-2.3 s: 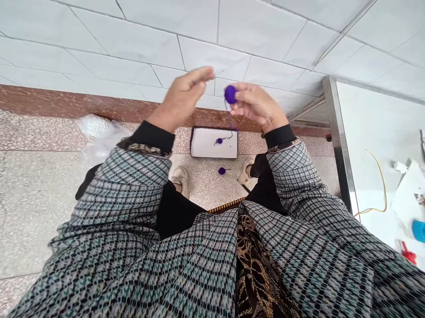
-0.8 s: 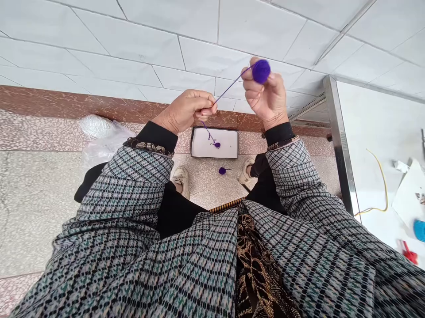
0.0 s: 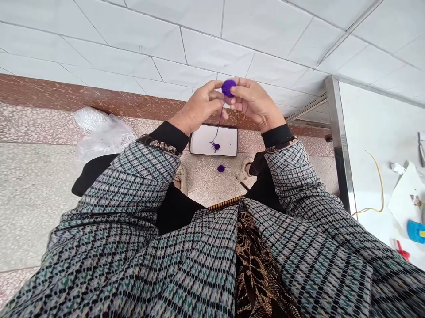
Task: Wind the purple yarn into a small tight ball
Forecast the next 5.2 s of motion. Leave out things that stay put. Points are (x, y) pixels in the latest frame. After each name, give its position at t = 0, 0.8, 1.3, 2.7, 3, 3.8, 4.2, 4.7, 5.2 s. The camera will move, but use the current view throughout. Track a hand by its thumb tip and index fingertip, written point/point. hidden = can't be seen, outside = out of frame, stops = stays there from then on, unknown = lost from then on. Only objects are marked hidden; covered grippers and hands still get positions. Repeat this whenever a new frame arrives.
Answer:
purple yarn ball: (228, 88) (233, 99) (236, 116) (332, 49) (221, 93) (220, 117) (225, 95) (225, 98) (224, 108)
left hand: (225, 105)/(232, 90) (221, 108)/(217, 115) (222, 111)/(217, 117) unknown
right hand: (211, 84)/(220, 88) (227, 103)/(233, 91) (231, 122)/(233, 110) (317, 56)/(327, 63) (215, 89)/(228, 94) (214, 120)/(220, 113) (220, 100)/(226, 93) (220, 101)/(226, 92) (220, 111)/(223, 102)

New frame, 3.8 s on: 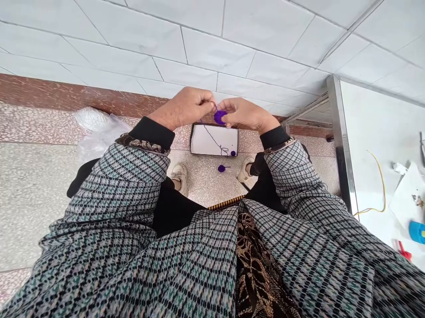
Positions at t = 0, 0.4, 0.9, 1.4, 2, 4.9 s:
purple yarn ball: (220, 117) (225, 95) (225, 98) (225, 108) (222, 120) (268, 65)
right hand: (215, 120)/(220, 113) (220, 100)/(227, 93) (220, 101)/(227, 92) (221, 111)/(224, 102) (221, 121)/(222, 110) (261, 66)/(269, 58)

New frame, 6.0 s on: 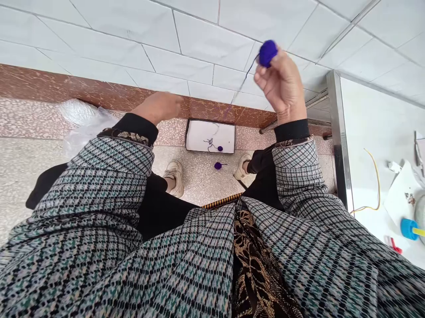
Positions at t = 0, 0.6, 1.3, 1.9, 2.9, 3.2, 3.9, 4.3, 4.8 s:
purple yarn ball: (268, 53) (237, 72) (221, 108) (226, 100) (331, 31) (363, 56) (297, 43) (262, 54) (271, 52)
left hand: (186, 105)/(185, 107) (223, 98)/(226, 106) (209, 102)/(208, 108) (215, 99)/(207, 104) (189, 111)/(176, 112) (155, 95)/(145, 99) (181, 92)/(174, 93) (203, 96)/(208, 103) (151, 109)/(135, 113)
right hand: (262, 53)/(270, 48) (223, 74)/(235, 71) (220, 108)/(225, 94) (222, 101)/(229, 86) (323, 27)/(332, 28) (313, 36)/(311, 63) (291, 50)/(299, 47) (257, 54)/(262, 54) unknown

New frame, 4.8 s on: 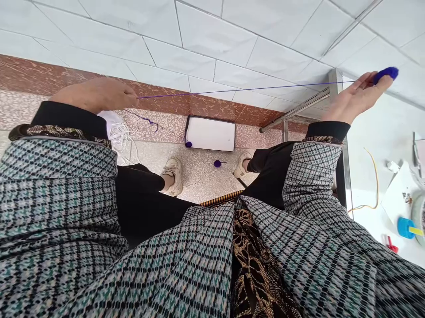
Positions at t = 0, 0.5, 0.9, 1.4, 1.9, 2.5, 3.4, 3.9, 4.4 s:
purple yarn ball: (274, 48) (285, 44) (224, 47) (356, 54) (293, 46) (235, 61) (217, 72) (219, 81) (225, 74)
left hand: (149, 105)/(132, 108) (179, 79)/(183, 76) (227, 75)/(227, 74) (170, 99)/(151, 106) unknown

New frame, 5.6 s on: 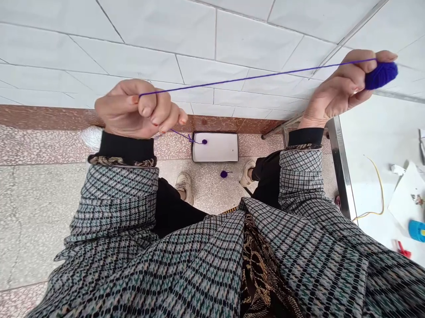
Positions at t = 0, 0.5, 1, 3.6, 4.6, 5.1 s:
purple yarn ball: (381, 75) (376, 84) (322, 66) (237, 94) (225, 116) (225, 129)
right hand: (359, 98)/(363, 62) (369, 85)/(374, 95) (316, 73)/(326, 76) (229, 88)/(238, 93) (219, 122)/(224, 112) (222, 132)/(224, 122)

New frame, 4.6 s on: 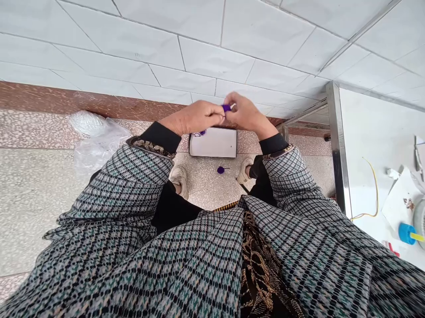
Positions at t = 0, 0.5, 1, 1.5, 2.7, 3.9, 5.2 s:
purple yarn ball: (226, 109) (226, 123) (250, 75) (232, 91) (334, 54) (267, 107) outside
left hand: (218, 119)/(214, 125) (219, 124)/(213, 128) (219, 128)/(214, 133) (213, 116)/(210, 122) (209, 117)/(197, 118) (254, 105)/(263, 105) (192, 112)/(186, 114)
right hand: (221, 114)/(226, 104) (223, 126)/(226, 114) (238, 76)/(243, 76) (223, 96)/(226, 89) (328, 61)/(323, 58) (262, 112)/(266, 100) outside

